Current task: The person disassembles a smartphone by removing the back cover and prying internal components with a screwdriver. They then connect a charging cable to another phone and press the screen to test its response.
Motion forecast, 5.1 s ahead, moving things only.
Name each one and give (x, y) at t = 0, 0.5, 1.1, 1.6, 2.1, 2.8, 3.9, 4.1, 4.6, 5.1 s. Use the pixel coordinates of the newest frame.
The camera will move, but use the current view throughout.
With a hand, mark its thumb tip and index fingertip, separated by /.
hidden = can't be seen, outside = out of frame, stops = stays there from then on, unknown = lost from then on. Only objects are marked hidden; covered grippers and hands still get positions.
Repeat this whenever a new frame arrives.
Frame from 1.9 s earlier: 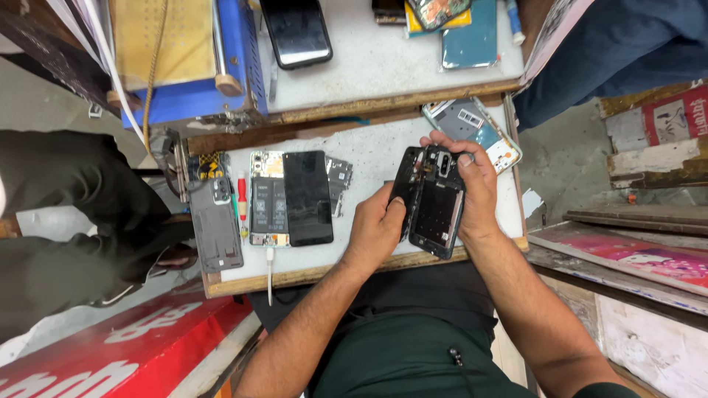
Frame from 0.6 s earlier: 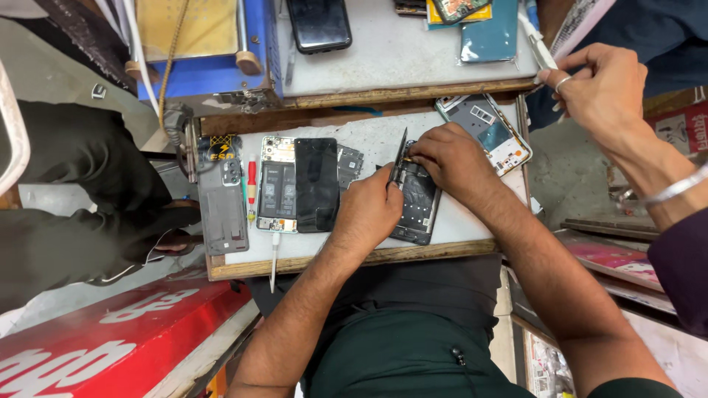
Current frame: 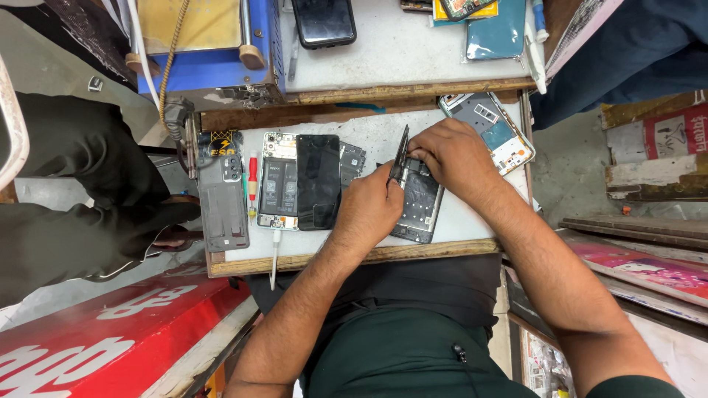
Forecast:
black smartphone body with exposed internals: (419, 202) (429, 187) (456, 203) (456, 204) (470, 190) (531, 182) (465, 198) (465, 198) (460, 197) (464, 188)
dark phone back cover with orange flex cable: (398, 161) (390, 179) (405, 195) (406, 196) (404, 190) (379, 167) (403, 148) stops
small dark gray cover fragment: hidden hidden hidden hidden hidden (331, 148) (351, 89) (355, 77) (402, 39) (402, 39)
red precision screwdriver: (252, 180) (252, 180) (252, 180) (252, 180) (252, 180) (252, 180) (252, 180) (252, 180) (260, 170) (216, 145)
left hand: (395, 182)/(395, 163) (385, 184)/(397, 177) (401, 198)/(413, 192) (399, 200)/(409, 199) (398, 195)/(411, 186) (367, 173)/(373, 163) (347, 142)/(338, 105) (374, 81)/(350, 19) (256, 156)/(246, 156) (223, 155)/(212, 153)
right hand: (417, 155)/(414, 144) (438, 184)/(477, 137) (458, 197)/(449, 169) (456, 199)/(449, 170) (468, 187)/(463, 162) (541, 175)/(542, 159) (467, 193)/(469, 160) (467, 190)/(467, 156) (461, 188)/(456, 153) (466, 184)/(469, 144)

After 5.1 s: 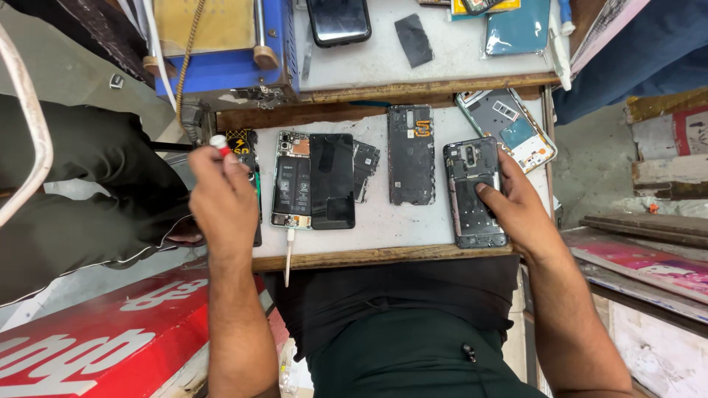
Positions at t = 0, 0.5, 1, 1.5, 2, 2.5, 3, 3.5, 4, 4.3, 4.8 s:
red precision screwdriver: (223, 149) (291, 193) (272, 186) (270, 178) (273, 181) (303, 225) (310, 225) (305, 223) (311, 225) (280, 222) (380, 189)
left hand: (231, 158)/(220, 156) (296, 197)/(279, 184) (293, 189)/(267, 170) (298, 183)/(264, 171) (296, 182)/(266, 167) (325, 241)/(299, 202) (323, 231)/(304, 198) (320, 227)/(297, 197) (333, 226)/(301, 201) (301, 225)/(275, 198) (390, 189)/(366, 154)
right hand: (477, 188)/(480, 147) (475, 196)/(500, 150) (458, 258)/(459, 196) (462, 250)/(463, 201) (462, 249)/(464, 205) (440, 217)/(434, 180) (323, 145)/(295, 128) (320, 142)/(292, 140) (336, 135)/(301, 122) (351, 135)/(316, 122) (488, 197)/(481, 181)

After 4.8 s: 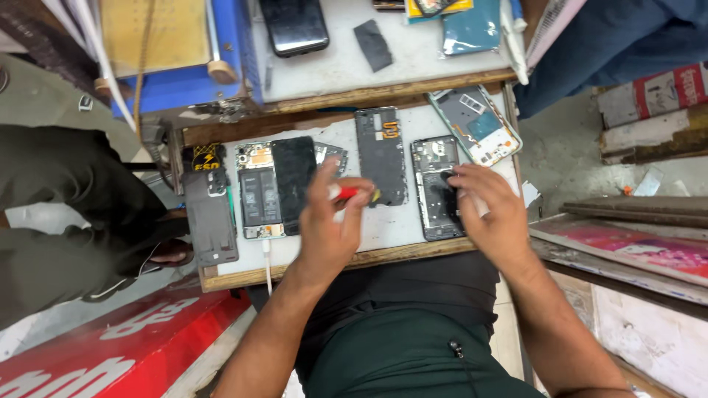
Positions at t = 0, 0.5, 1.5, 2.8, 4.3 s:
red precision screwdriver: (348, 193) (399, 156) hidden hidden hidden
left hand: (362, 193)/(334, 160) (413, 160)/(405, 131) (418, 165)/(438, 141) (435, 161)/(442, 135) (442, 167)/(441, 148)
right hand: (460, 193)/(451, 178) (431, 222)/(427, 201) (430, 194)/(429, 173) (428, 183)/(441, 162) (436, 183)/(443, 168)

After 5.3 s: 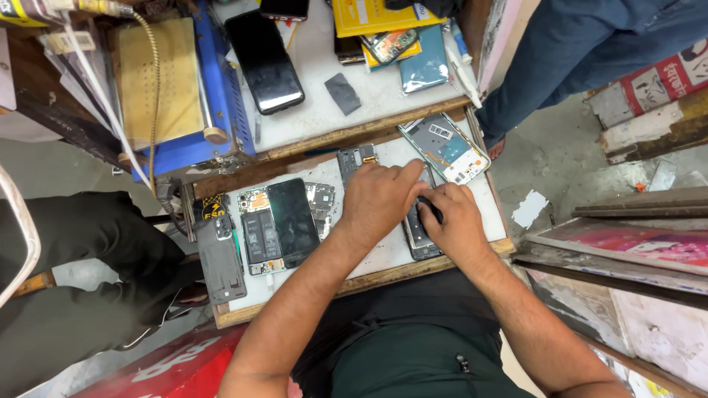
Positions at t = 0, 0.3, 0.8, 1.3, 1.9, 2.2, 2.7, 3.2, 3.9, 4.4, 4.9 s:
red precision screwdriver: hidden (405, 182) (392, 171) hidden hidden hidden hidden (361, 174) (343, 176) (380, 163) (335, 177)
left hand: (422, 190)/(418, 171) (421, 186)/(411, 159) (407, 174)/(393, 146) (423, 184)/(419, 162) (413, 179)/(416, 157) (410, 181)/(424, 156) (410, 180)/(421, 161) (377, 174)/(362, 157) (358, 177)/(342, 156) (392, 166)/(383, 141) (351, 177)/(331, 156)
right hand: (422, 208)/(423, 192) (423, 209)/(422, 190) (428, 207)/(425, 195) (434, 205)/(430, 195) (450, 195)/(444, 189) (443, 198)/(438, 191) (431, 204)/(428, 197) (425, 206)/(423, 192) (400, 207)/(396, 199) (430, 218)/(427, 209) (405, 173)/(404, 168)

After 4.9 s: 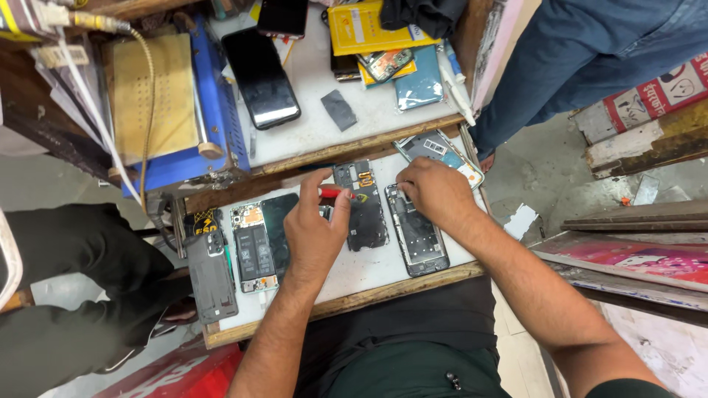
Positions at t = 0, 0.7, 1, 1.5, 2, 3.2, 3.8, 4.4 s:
red precision screwdriver: (332, 192) hidden hidden hidden (396, 178) hidden (367, 201) (349, 195)
left hand: (347, 193)/(328, 171) (396, 188)/(405, 164) (401, 184)/(413, 163) (404, 174)/(410, 156) (401, 175)/(406, 154) (406, 180)/(401, 154) (383, 199)/(367, 184) (366, 194)/(348, 175)
right hand: (400, 187)/(400, 183) (427, 235)/(421, 225) (426, 232)/(421, 224) (425, 229)/(420, 220) (426, 228)/(418, 219) (427, 226)/(421, 218) (403, 233)/(405, 212) (435, 209)/(424, 199)

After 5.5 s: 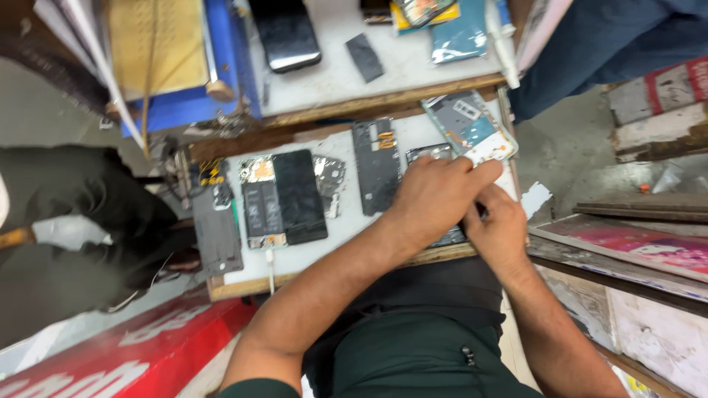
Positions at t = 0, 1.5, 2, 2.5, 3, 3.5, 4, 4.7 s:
red precision screwdriver: hidden hidden (373, 175) (379, 171) (411, 167) (390, 172) (367, 176) (398, 152)
left hand: (474, 181)/(489, 163) (463, 165)/(463, 149) (394, 179)/(373, 149) (397, 175)/(381, 145) (424, 172)/(416, 141) (437, 168)/(432, 151) (384, 176)/(370, 154) (411, 154)/(404, 127)
right hand: (465, 200)/(468, 190) (458, 193)/(463, 175) (418, 199)/(420, 179) (439, 183)/(433, 172) (446, 195)/(444, 182) (445, 194)/(446, 182) (431, 199)/(432, 185) (437, 191)/(434, 182)

